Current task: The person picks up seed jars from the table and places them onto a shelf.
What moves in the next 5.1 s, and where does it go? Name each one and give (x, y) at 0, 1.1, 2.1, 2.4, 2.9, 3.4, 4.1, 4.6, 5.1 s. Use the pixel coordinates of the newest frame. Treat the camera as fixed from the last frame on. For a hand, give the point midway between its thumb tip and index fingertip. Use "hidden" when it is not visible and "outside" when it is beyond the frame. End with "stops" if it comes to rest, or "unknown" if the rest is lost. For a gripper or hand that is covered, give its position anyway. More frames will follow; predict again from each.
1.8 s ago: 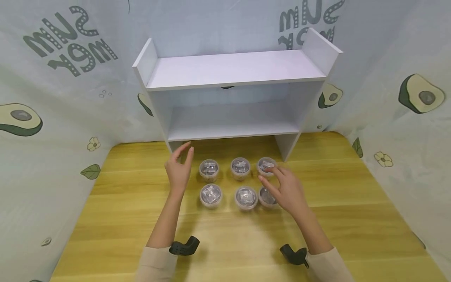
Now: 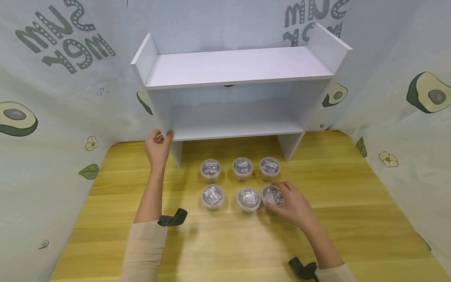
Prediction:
clear seed jar with red label: (272, 197) (273, 198) (278, 197) (279, 197) (283, 196) (285, 185) (287, 176) (288, 169) (291, 158)
right hand: (277, 195) (278, 198) (282, 197) (283, 197) (287, 197) (288, 188) (292, 179) (294, 172) (297, 159)

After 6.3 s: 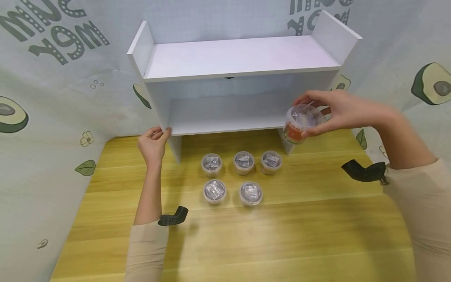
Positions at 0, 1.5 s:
clear seed jar with red label: (301, 124) (314, 74)
right hand: (309, 121) (324, 62)

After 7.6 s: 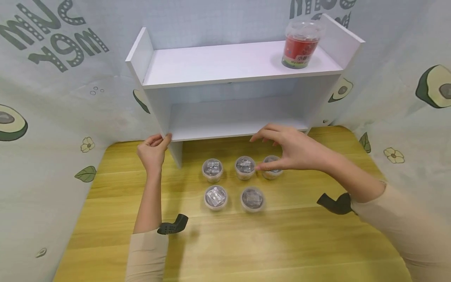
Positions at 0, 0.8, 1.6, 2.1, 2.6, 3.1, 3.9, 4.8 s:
clear seed jar with red label: (252, 200) (252, 200) (252, 200) (252, 200) (252, 201) (252, 201) (262, 187) (267, 172)
right hand: (264, 156) (259, 179) (256, 202) (255, 204) (255, 204) (255, 205) (266, 189) (268, 174)

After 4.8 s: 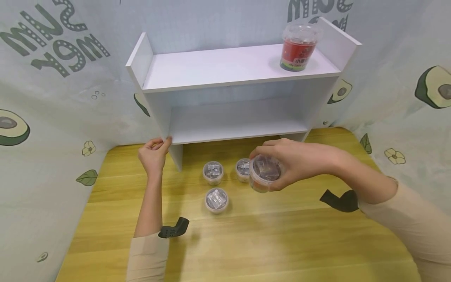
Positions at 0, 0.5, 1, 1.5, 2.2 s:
clear seed jar with red label: (265, 173) (268, 162) (265, 145) (266, 131) (259, 98)
right hand: (268, 176) (271, 166) (268, 147) (268, 133) (262, 92)

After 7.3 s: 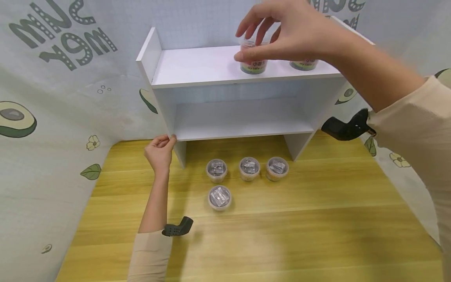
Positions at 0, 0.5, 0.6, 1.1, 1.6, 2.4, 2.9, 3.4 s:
right hand: (250, 48) (243, 89) (242, 96) (237, 119) (231, 145) (226, 174) (222, 186) (218, 191)

